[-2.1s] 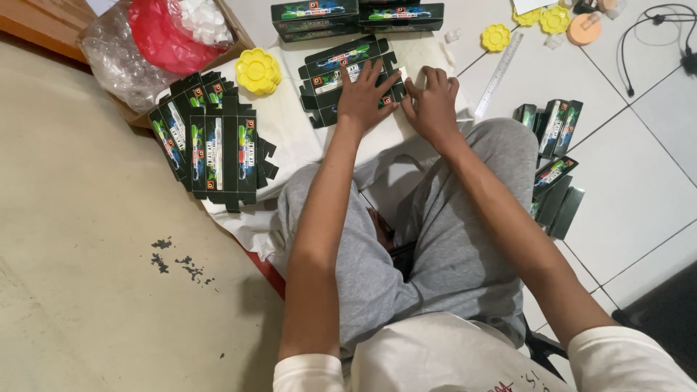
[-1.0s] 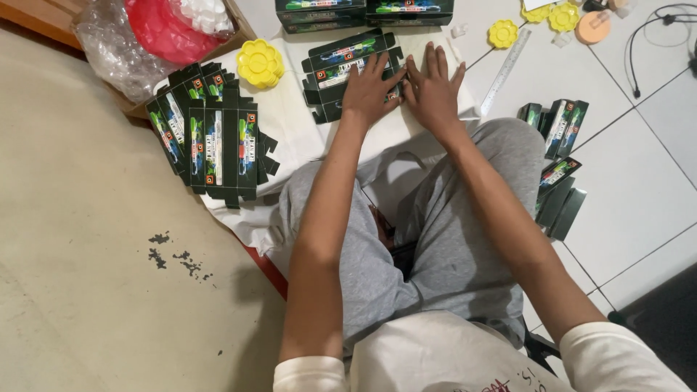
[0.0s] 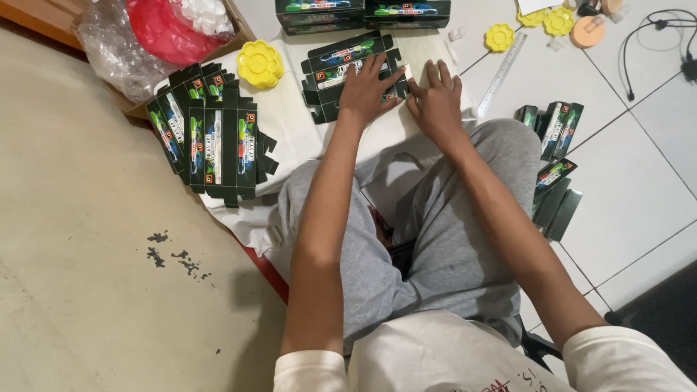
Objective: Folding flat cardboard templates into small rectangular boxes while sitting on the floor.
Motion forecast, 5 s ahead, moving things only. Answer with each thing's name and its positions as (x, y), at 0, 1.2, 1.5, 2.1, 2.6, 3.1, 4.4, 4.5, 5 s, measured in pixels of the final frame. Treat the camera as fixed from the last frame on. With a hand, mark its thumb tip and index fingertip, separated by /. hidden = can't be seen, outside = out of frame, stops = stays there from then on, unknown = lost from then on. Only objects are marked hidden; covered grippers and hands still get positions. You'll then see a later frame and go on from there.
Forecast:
right hand: (410, 98)/(411, 82) (398, 84)/(407, 57) (397, 83)/(407, 59) (401, 88)/(408, 72) (407, 91)/(409, 83) (403, 89)/(404, 63) (404, 95)/(404, 80) (406, 93)/(403, 85) (411, 90)/(409, 76)

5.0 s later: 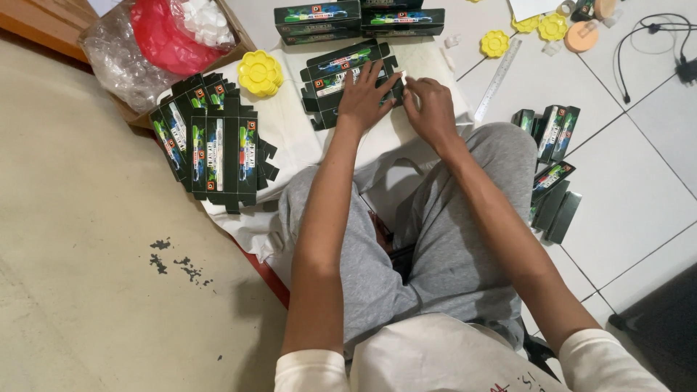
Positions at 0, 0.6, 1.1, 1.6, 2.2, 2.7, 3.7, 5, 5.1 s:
right hand: (408, 95)/(406, 82) (398, 87)/(406, 63) (396, 86)/(398, 75) (399, 89)/(400, 84) (407, 85)/(410, 111) (399, 91)/(404, 73) (391, 95)/(401, 76) stops

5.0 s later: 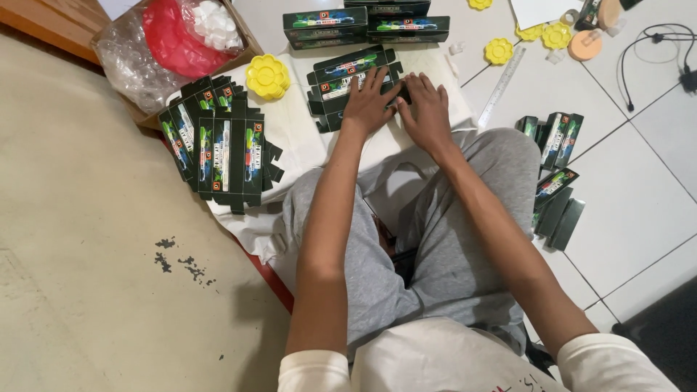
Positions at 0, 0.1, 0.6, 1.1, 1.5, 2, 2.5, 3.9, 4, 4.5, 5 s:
left hand: (394, 106)/(399, 81) (396, 106)/(398, 82) (390, 107)/(396, 82) (396, 106)/(399, 80) (397, 106)/(401, 80) (397, 105)/(403, 79) (400, 106)/(400, 74) (404, 111)/(404, 79) (403, 111)/(404, 79) (398, 111)/(405, 80) (381, 115)/(386, 88)
right hand: (400, 101)/(406, 78) (397, 104)/(404, 77) (393, 104)/(403, 76) (396, 106)/(407, 82) (399, 110)/(406, 97) (406, 105)/(408, 110) (402, 107)/(404, 90) (409, 110)/(411, 99) (411, 109)/(411, 100) (405, 108)/(404, 100) (388, 124)/(389, 111)

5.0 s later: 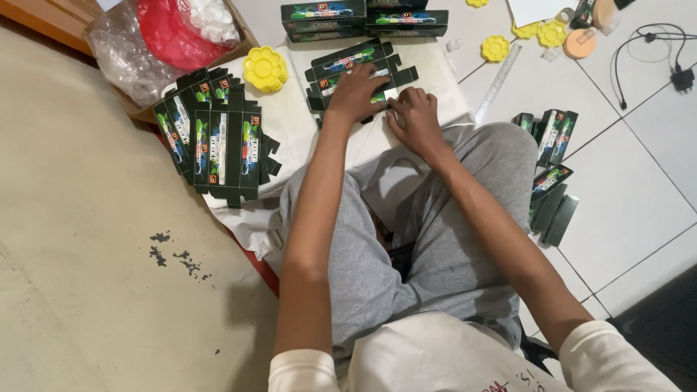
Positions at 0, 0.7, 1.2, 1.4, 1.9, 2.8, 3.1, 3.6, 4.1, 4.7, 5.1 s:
left hand: (382, 107)/(387, 80) (374, 123)/(382, 96) (366, 124)/(384, 92) (371, 123)/(387, 94) (377, 121)/(381, 98) (375, 120)/(382, 97) (377, 119)/(382, 96) (378, 122)/(377, 99) (378, 122)/(379, 96) stops
right hand: (389, 115)/(389, 102) (390, 112)/(389, 105) (388, 116)/(387, 108) (387, 118)/(388, 109) (386, 122)/(388, 91) (393, 129)/(393, 107) (399, 120)/(394, 112) (381, 119)/(389, 87) (380, 119)/(390, 90) (387, 118)/(391, 104) (391, 118)/(392, 111)

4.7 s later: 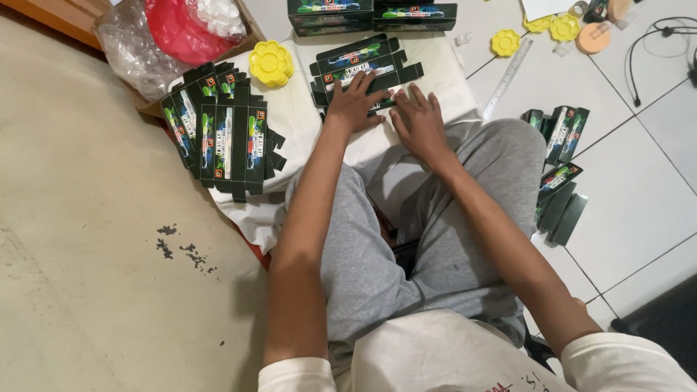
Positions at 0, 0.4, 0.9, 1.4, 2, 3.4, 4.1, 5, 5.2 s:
right hand: (392, 114)/(397, 99) (396, 114)/(397, 106) (391, 111)/(400, 79) (388, 107)/(398, 77) (392, 109)/(399, 88) (386, 101)/(398, 69) (395, 106)/(396, 87) (395, 106)/(396, 82) (389, 103)/(398, 77)

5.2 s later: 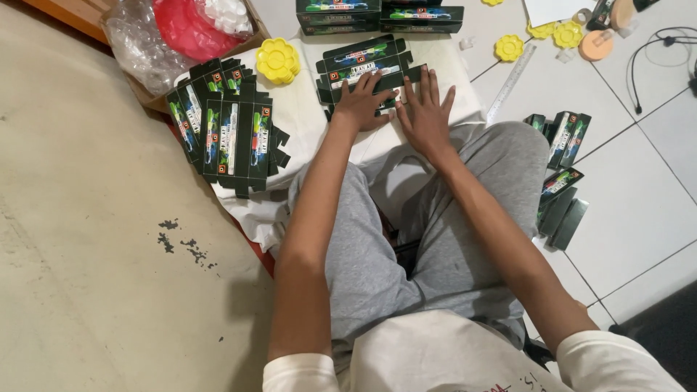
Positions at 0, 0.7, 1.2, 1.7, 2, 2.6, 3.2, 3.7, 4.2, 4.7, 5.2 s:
flat dark green printed box template: (365, 77) (367, 77) (365, 78) (365, 78) (366, 77) (364, 76) (365, 78) (366, 79) (365, 80) (366, 80) (371, 90)
left hand: (391, 116)/(393, 91) (390, 117)/(396, 91) (386, 117)/(394, 95) (386, 119)/(390, 98) (385, 120)/(391, 92) (387, 119)/(393, 92) (385, 118)/(393, 96) (385, 118)/(391, 95) (385, 119)/(392, 89) (388, 121)/(392, 90) (393, 121)/(393, 107)
right hand: (397, 103)/(406, 77) (388, 108)/(403, 76) (388, 113)/(402, 94) (395, 107)/(399, 110) (393, 107)/(401, 88) (388, 103)/(402, 72) (389, 112)/(403, 94) (387, 119)/(393, 101) (384, 118)/(392, 99) (399, 118)/(415, 99) (403, 113)/(402, 88)

